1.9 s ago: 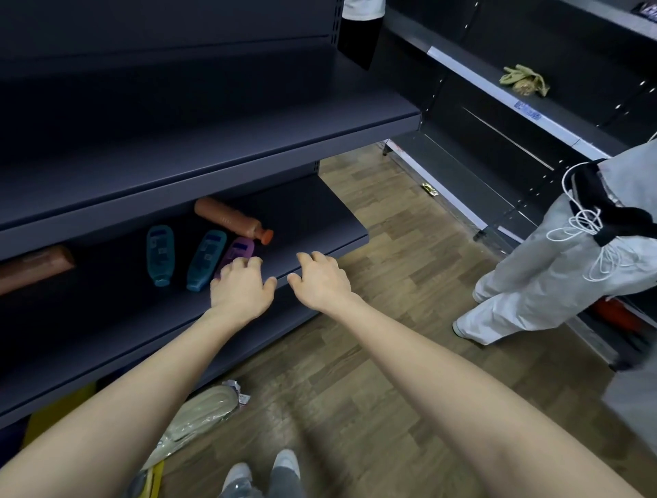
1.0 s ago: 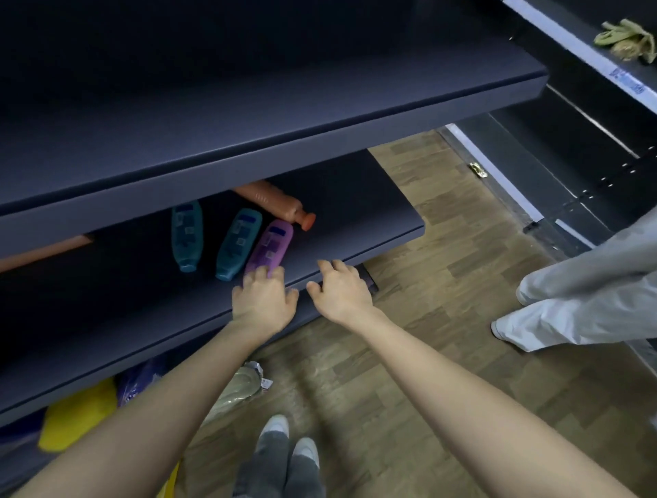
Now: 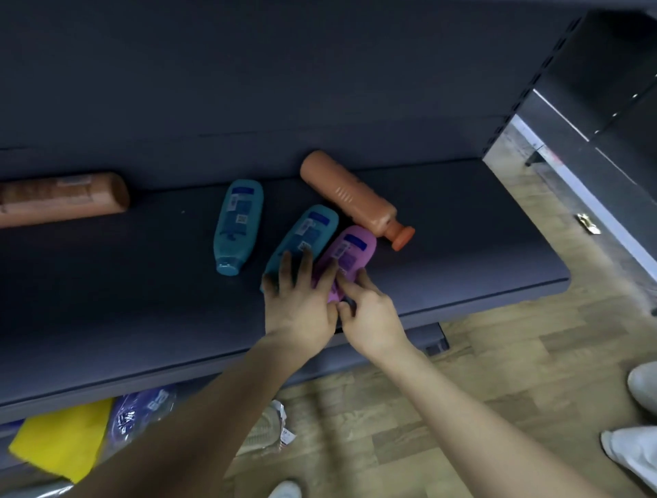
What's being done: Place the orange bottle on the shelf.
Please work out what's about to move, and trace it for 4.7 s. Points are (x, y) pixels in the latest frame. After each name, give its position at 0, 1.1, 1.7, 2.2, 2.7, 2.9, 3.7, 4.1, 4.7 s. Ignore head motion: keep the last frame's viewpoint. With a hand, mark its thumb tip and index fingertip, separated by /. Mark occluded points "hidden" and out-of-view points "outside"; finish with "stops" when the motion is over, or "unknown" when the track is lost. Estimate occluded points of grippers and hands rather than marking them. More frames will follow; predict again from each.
orange shampoo bottle: (354, 198) (354, 198) (354, 198) (354, 198) (351, 202) (367, 210) (443, 245) (552, 316) hidden
pink flat bottle: (347, 257) (263, 237) (249, 254) stops
teal flat bottle: (304, 239) (222, 224) (216, 235) stops
teal flat bottle: (238, 226) (188, 212) stops
left hand: (336, 297)/(332, 252) (257, 275)/(245, 233) (320, 275)/(313, 234) (368, 274)/(364, 236) (371, 270)/(367, 236) (371, 271)/(366, 238) (413, 289)/(398, 244) (447, 324)/(424, 265) outside
right hand: (340, 300)/(328, 268) (262, 279)/(246, 245) (356, 277)/(362, 240) (393, 265)/(393, 225) (379, 263)/(374, 251) (388, 271)/(395, 262) (471, 272)/(455, 254) (601, 295)/(553, 280) unknown

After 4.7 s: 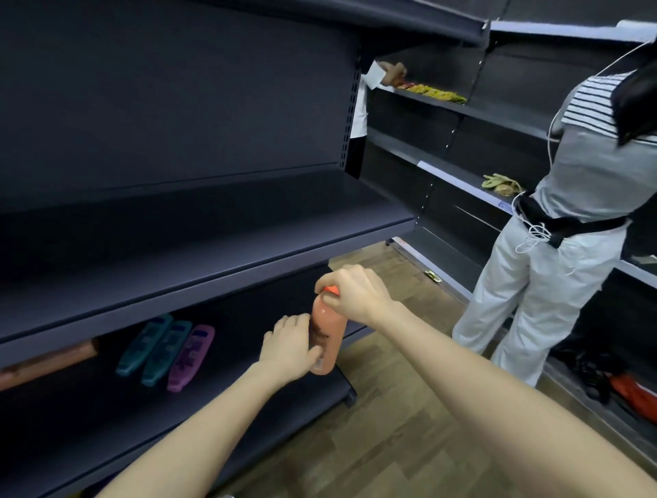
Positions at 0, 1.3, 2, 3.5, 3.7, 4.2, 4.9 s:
orange shampoo bottle: (327, 332) (338, 250) (313, 222) outside outside outside outside
left hand: (318, 346)/(309, 319) (353, 274)/(348, 217) (325, 249)/(326, 187) outside outside outside outside
right hand: (324, 289)/(313, 287) (373, 208)/(354, 219) (310, 282)/(302, 248) outside outside outside outside

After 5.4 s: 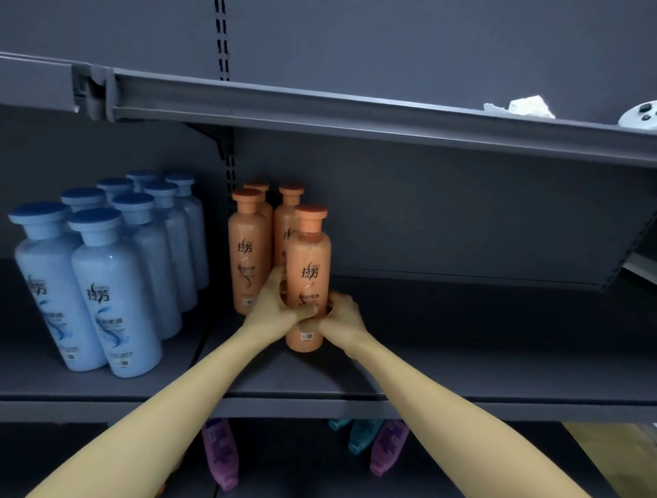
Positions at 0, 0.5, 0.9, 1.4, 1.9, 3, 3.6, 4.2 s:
orange shampoo bottle: (308, 280) (301, 275) (299, 274) (299, 275) (292, 268) (283, 255) stops
left hand: (317, 309)/(300, 267) (310, 305)/(293, 263) (303, 304)/(289, 267) (256, 291)/(252, 275) (260, 280)/(229, 245) (250, 262)/(237, 245) (263, 277)/(240, 248) (264, 279)/(237, 249)
right hand: (299, 328)/(304, 301) (290, 322)/(299, 294) (287, 324)/(303, 295) (285, 328)/(302, 295) (281, 317)/(298, 288) (271, 299)/(289, 276) (275, 299)/(292, 276) (277, 300)/(292, 276)

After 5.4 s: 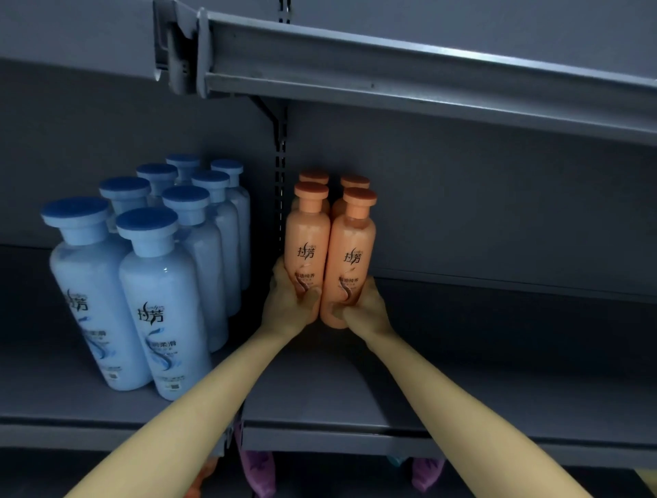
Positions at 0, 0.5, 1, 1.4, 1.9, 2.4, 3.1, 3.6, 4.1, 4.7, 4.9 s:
left hand: (316, 288)/(287, 252) (306, 310)/(293, 280) (311, 351)/(301, 324) (310, 395)/(299, 357) outside outside outside outside outside outside outside/(180, 478)
right hand: (332, 308)/(346, 278) (326, 314)/(347, 289) (322, 357)/(331, 323) (326, 396)/(331, 353) outside/(302, 487) outside outside outside outside/(183, 497) outside/(206, 488) outside/(197, 481)

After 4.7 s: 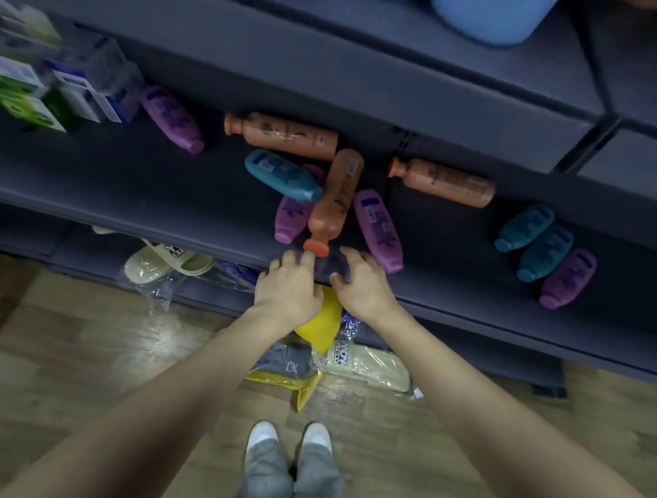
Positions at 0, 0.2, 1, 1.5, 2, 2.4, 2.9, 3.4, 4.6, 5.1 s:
orange shampoo bottle: (335, 200) (335, 200) (338, 212) (354, 224) (393, 288) (488, 329) (633, 403) hidden hidden hidden
left hand: (319, 283)/(308, 250) (317, 272)/(307, 232) (311, 275)/(325, 243) (310, 298)/(324, 253) (333, 316)/(343, 258) (370, 317)/(376, 244) (379, 289)/(377, 207) outside/(486, 173) unknown
right hand: (332, 274)/(340, 247) (325, 268)/(326, 239) (323, 270)/(316, 249) (343, 253)/(347, 236) (387, 268)/(389, 254) (475, 274)/(483, 258) outside/(636, 232) unknown

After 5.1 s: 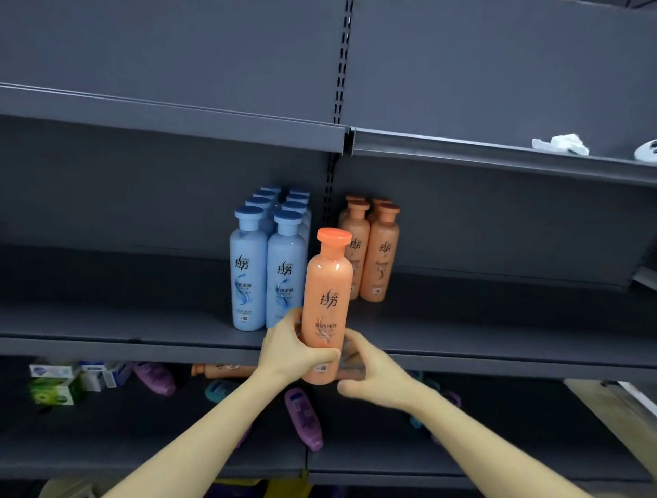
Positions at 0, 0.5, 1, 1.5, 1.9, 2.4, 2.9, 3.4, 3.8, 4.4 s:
orange shampoo bottle: (325, 307) (330, 332) (348, 403) (378, 430) (411, 399) (421, 343) (396, 285) (367, 263) (360, 263) (357, 265)
left hand: (341, 354)/(319, 316) (338, 395)/(322, 351) (356, 469)/(338, 417) (393, 472)/(372, 422) (431, 430)/(404, 389) (451, 365)/(410, 330) (413, 305)/(390, 273) (384, 282)/(364, 252) (370, 284)/(355, 249) (367, 303)/(346, 264)
right hand: (335, 384)/(327, 328) (300, 411)/(324, 363) (316, 485)/(344, 433) outside/(379, 460) (407, 455)/(413, 416) (414, 392)/(416, 359) (386, 326)/(393, 303) (357, 301)/(369, 275) (346, 301)/(361, 276) (347, 311)/(358, 285)

